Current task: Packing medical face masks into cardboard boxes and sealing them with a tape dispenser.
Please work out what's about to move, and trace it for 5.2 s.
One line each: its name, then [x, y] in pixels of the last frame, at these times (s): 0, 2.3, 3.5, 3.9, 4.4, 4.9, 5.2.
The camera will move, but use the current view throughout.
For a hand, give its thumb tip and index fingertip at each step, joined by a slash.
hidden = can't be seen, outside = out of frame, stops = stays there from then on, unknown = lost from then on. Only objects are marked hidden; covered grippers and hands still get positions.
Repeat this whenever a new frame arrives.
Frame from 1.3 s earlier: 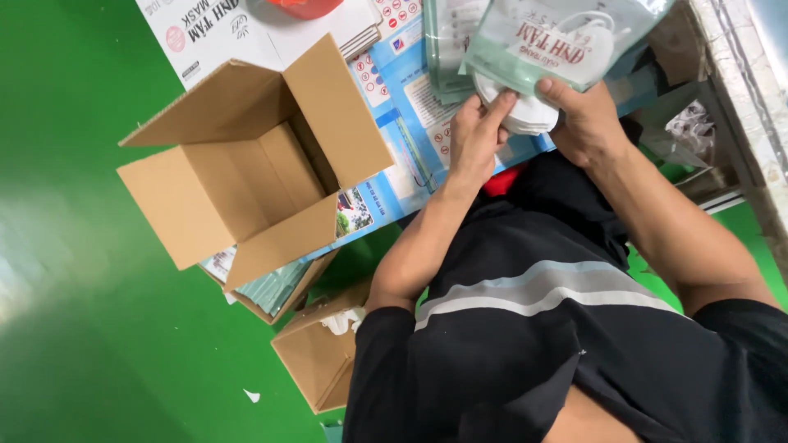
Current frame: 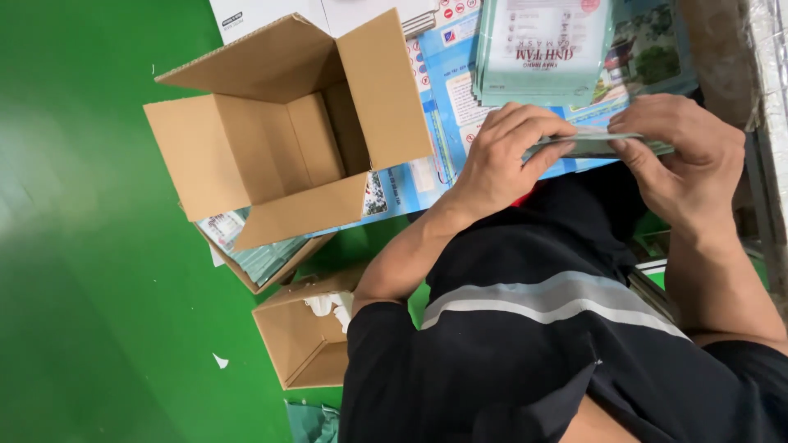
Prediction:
green and clear mask pouch: [600, 145] hidden outside stops
stack of white face masks: hidden hidden outside outside outside [787, 87] [547, 38]
left hand: [568, 147]/[566, 130] [454, 174]/[434, 171] outside outside outside [705, 97]/[727, 38] [507, 36]/outside
right hand: [610, 133]/[623, 129] [488, 91]/[490, 47] outside outside outside outside [587, 75]/[582, 48]

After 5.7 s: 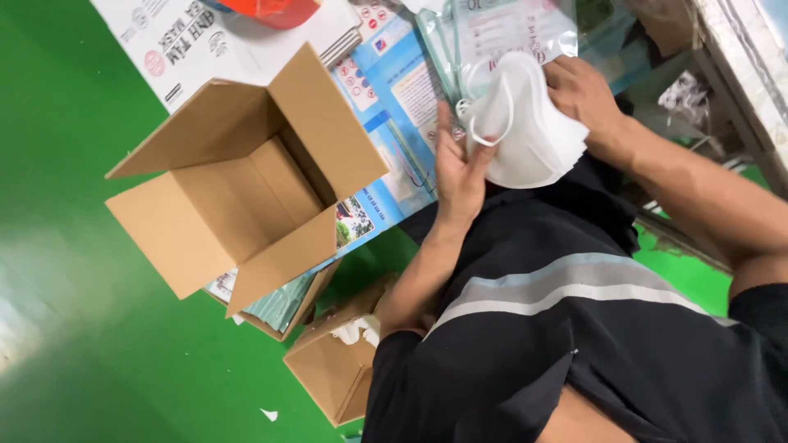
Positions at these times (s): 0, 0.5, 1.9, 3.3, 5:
green and clear mask pouch: [517, 30] [495, 30] [540, 77] [554, 164] outside
stack of white face masks: [523, 123] [511, 100] [553, 72] hidden hidden
left hand: [494, 138]/[448, 102] [487, 99]/[482, 90] [450, 110]/[471, 93] [525, 157]/[529, 145] unknown
right hand: [538, 113]/[535, 92] [546, 22]/[542, 9] [489, 160]/[479, 125] [586, 151]/[591, 150] outside

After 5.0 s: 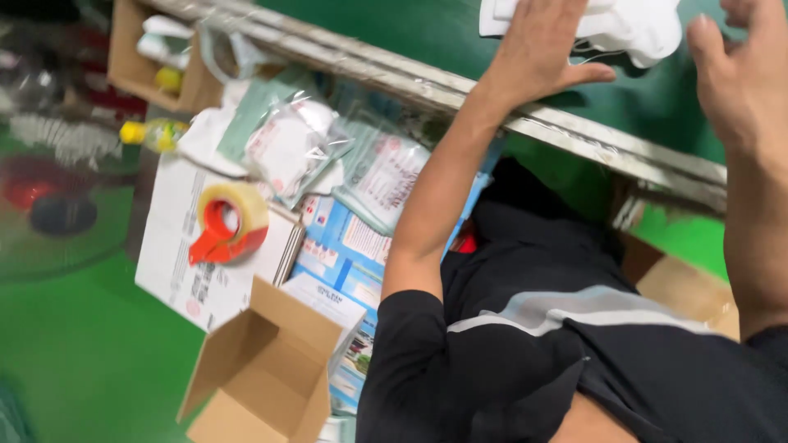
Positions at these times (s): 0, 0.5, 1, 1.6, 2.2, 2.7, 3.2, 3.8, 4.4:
green and clear mask pouch: [384, 178] [384, 178] [384, 178] [384, 178] [384, 178] [384, 178] [392, 177] [434, 140] [454, 162]
stack of white face masks: hidden [572, 29] [581, 28] [571, 57] [416, 232] [432, 205] [448, 202] [456, 188] [466, 153]

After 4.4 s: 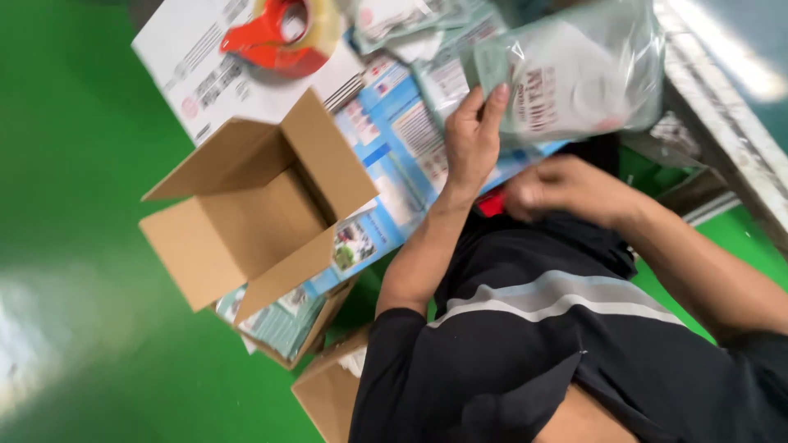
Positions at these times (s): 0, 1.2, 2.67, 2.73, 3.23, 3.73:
green and clear mask pouch: [573, 80] [586, 156] outside [392, 5] outside outside
left hand: [504, 96]/[510, 100] [558, 159]/[563, 145] outside outside outside outside
right hand: [530, 191]/[521, 179] [592, 148]/[593, 140] [736, 77]/[721, 67] unknown

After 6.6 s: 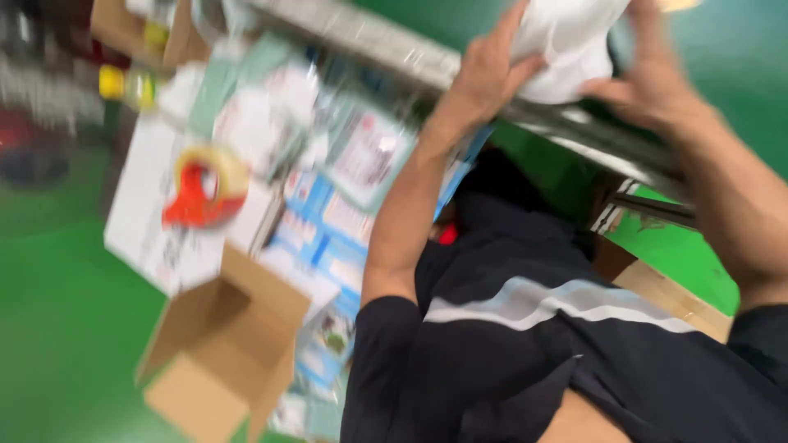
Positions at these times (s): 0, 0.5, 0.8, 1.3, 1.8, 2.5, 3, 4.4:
green and clear mask pouch: [367, 150] [373, 163] [377, 170] [382, 179] [350, 182] [438, 129] [389, 217] [423, 203]
stack of white face masks: [569, 43] [474, 144] [417, 191] [465, 173] [469, 197] [464, 115] hidden hidden
right hand: [577, 92]/[627, 0] [439, 172]/[432, 166] [449, 174]/[442, 161] [467, 142]/[458, 143] [447, 174]/[441, 123] [445, 173]/[437, 150] [463, 202]/[463, 164] [526, 137]/[541, 139]

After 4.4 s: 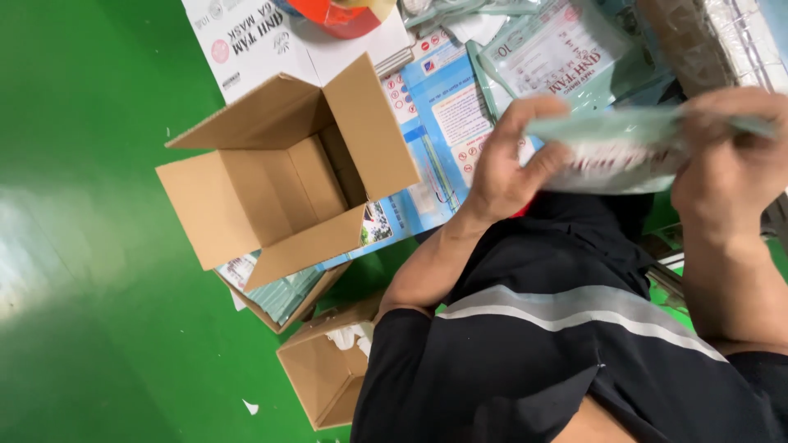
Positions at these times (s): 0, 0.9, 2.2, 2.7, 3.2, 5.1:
green and clear mask pouch: [622, 148] outside [610, 64] [632, 129] [276, 165] [255, 205]
left hand: [572, 154]/[560, 122] outside [525, 80]/outside [550, 156]/[506, 8] [254, 179]/[258, 168] outside
right hand: [699, 121]/[705, 132] outside [665, 74]/[635, 7] [685, 163]/[698, 46] [387, 177]/[351, 163] [726, 192]/[701, 179]

